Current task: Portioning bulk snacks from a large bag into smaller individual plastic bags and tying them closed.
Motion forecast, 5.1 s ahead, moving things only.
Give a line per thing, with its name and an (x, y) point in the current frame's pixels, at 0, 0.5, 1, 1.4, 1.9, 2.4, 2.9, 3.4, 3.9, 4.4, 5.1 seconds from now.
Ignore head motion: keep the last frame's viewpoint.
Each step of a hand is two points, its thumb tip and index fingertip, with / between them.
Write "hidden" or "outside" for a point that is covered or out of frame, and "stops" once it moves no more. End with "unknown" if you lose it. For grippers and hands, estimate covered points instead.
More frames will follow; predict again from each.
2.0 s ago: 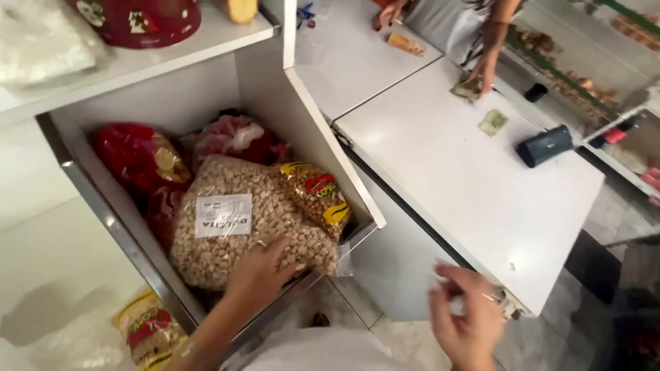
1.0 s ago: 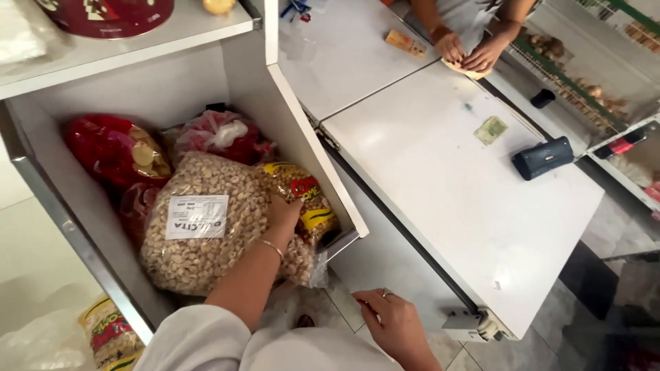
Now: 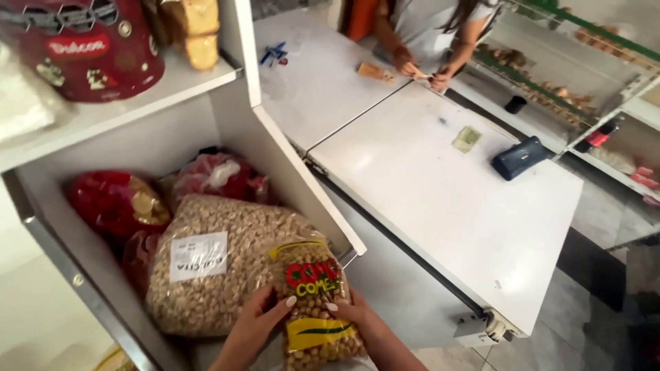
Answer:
small yellow-and-red snack packet: (315, 303) (432, 230) (461, 213) (463, 219) stops
large clear bag of puffed snacks: (225, 266) (225, 266) (225, 266) (225, 266) (235, 258) (225, 226) (202, 266) (234, 251) (252, 284) (235, 277) (239, 273)
left hand: (292, 294)/(295, 289) (313, 301)/(317, 297) (304, 334)/(299, 284) (298, 322)/(295, 274) (306, 294)/(301, 272) (222, 219)/(193, 201) (154, 220)/(158, 210) (162, 187)/(167, 178) (189, 284)/(198, 256) (117, 286)/(113, 280) (135, 269)/(135, 259)
right hand: (330, 303)/(316, 276) (445, 231)/(448, 225) (443, 217)/(467, 202) (435, 240)/(459, 220) (434, 252)/(457, 229) (435, 250)/(456, 229) (434, 250)/(458, 230) (435, 251)/(456, 230) (356, 223)/(349, 207) (342, 180)/(344, 180) (351, 174)/(355, 169)

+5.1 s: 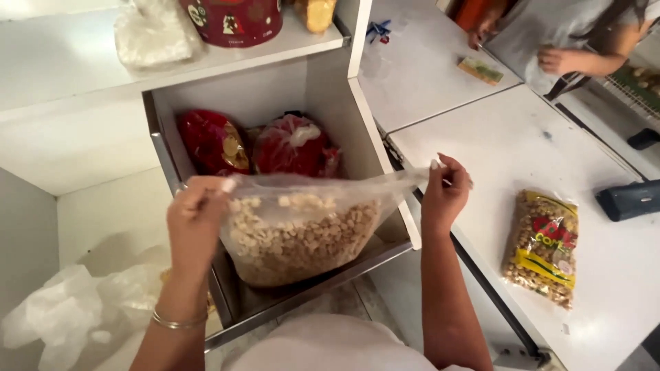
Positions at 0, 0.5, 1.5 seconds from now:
large clear bag of puffed snacks: (304, 227) (300, 230) (312, 239)
left hand: (230, 193)/(232, 184) (264, 204)/(253, 192) (264, 234)/(264, 236)
right hand: (437, 163)/(443, 158) (354, 185)/(359, 184) (312, 222)/(333, 178)

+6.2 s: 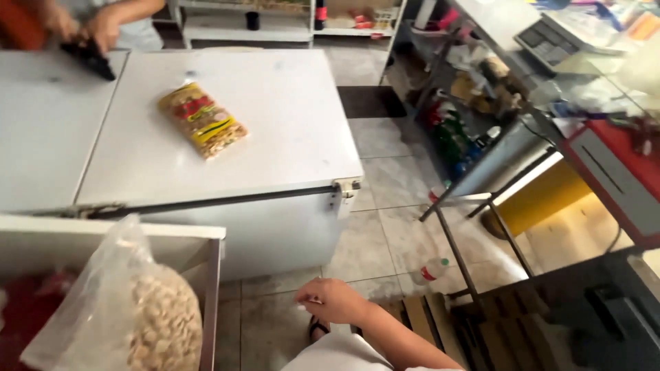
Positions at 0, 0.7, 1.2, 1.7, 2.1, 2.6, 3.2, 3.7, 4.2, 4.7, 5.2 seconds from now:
large clear bag of puffed snacks: hidden hidden (82, 321) (144, 174) (280, 56) (278, 90) (264, 81) (261, 82) (250, 77) (252, 69) (258, 75)
right hand: (306, 303)/(298, 302) (310, 293)/(299, 291) (259, 336)/(248, 314) (234, 258)/(234, 213) (318, 134)/(346, 99) (314, 125)/(305, 129) (306, 118)/(309, 111) (320, 158)/(330, 129) (300, 170)/(313, 126) (296, 158)/(307, 129) (311, 172)/(310, 146)

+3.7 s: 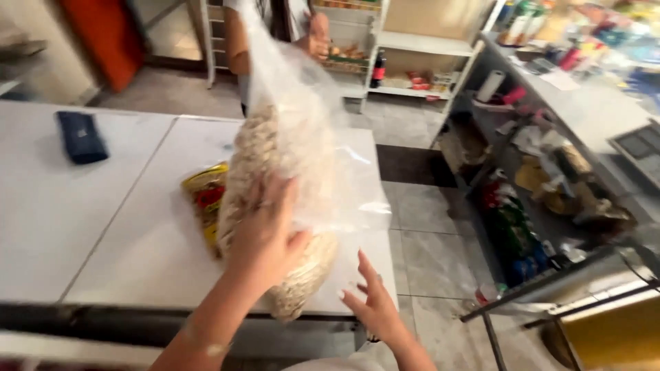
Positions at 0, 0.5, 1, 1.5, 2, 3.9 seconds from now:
large clear bag of puffed snacks: (289, 185) (278, 179) (282, 170) (287, 177) (292, 180) (353, 193)
left hand: (305, 228)/(294, 181) (292, 245)/(254, 205) (306, 226)/(267, 188) (310, 230)/(269, 191) (311, 233)/(273, 191) (421, 308)/(431, 289)
right hand: (342, 293)/(361, 253) (313, 313)/(339, 251) (315, 282)/(335, 244) (331, 297)/(334, 267) (337, 297)/(342, 265) (493, 266)/(495, 251)

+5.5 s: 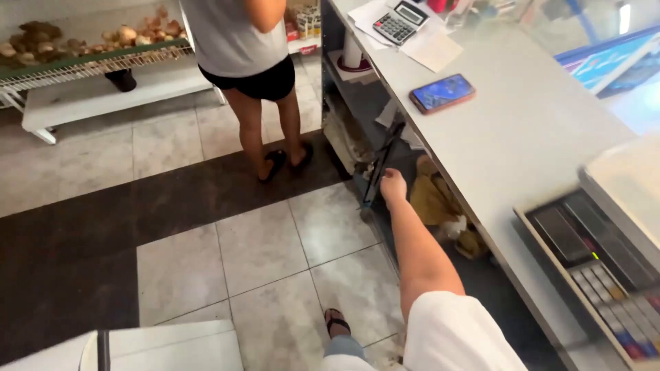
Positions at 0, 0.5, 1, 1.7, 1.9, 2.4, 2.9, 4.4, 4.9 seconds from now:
small blue-handled scissors: hidden (368, 204) (311, 335) (328, 255) (325, 254) (324, 254) (331, 254) (348, 243) (347, 237)
long black cord: (385, 155) (389, 167) (362, 227) (367, 209) (367, 212) (362, 208) (365, 203) (370, 196) (372, 193)
right hand: (384, 178)/(387, 170) (364, 203)/(370, 196) (309, 303)/(307, 305) (338, 260)/(340, 243) (333, 266)/(337, 248) (341, 257)/(339, 257) (347, 247)/(343, 241) (361, 237)/(352, 244) (359, 240)/(354, 243)

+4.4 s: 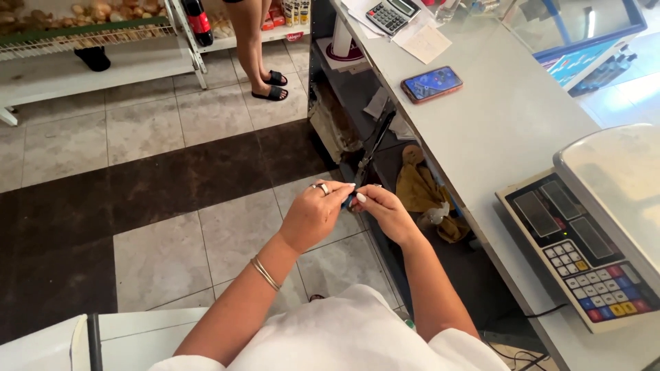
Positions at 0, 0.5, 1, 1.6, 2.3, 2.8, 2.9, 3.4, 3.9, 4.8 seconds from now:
small blue-handled scissors: (349, 200) (346, 196) (349, 195) (364, 198) (361, 196) (361, 198) (361, 198) (363, 199) (364, 199) (372, 183)
long black cord: (369, 157) (370, 156) (370, 157) (380, 151) (375, 151) (375, 149) (374, 150) (371, 150) (377, 151) (381, 141)
left hand: (343, 195)/(353, 189) (336, 194)/(342, 197) (340, 196)/(335, 206) (356, 195)/(349, 207) (349, 192)/(348, 199) (355, 198)/(356, 195) (356, 195)/(356, 196) (335, 202)/(346, 207) (362, 197)/(362, 196) (365, 180)/(365, 173)
right hand: (359, 195)/(351, 202) (357, 198)/(352, 202) (359, 197)/(354, 191) (363, 203)/(369, 195) (365, 200)/(366, 193) (363, 205)/(368, 196) (363, 204)/(370, 197) (362, 203)/(367, 201) (368, 209)/(371, 201) (375, 183)/(376, 175)

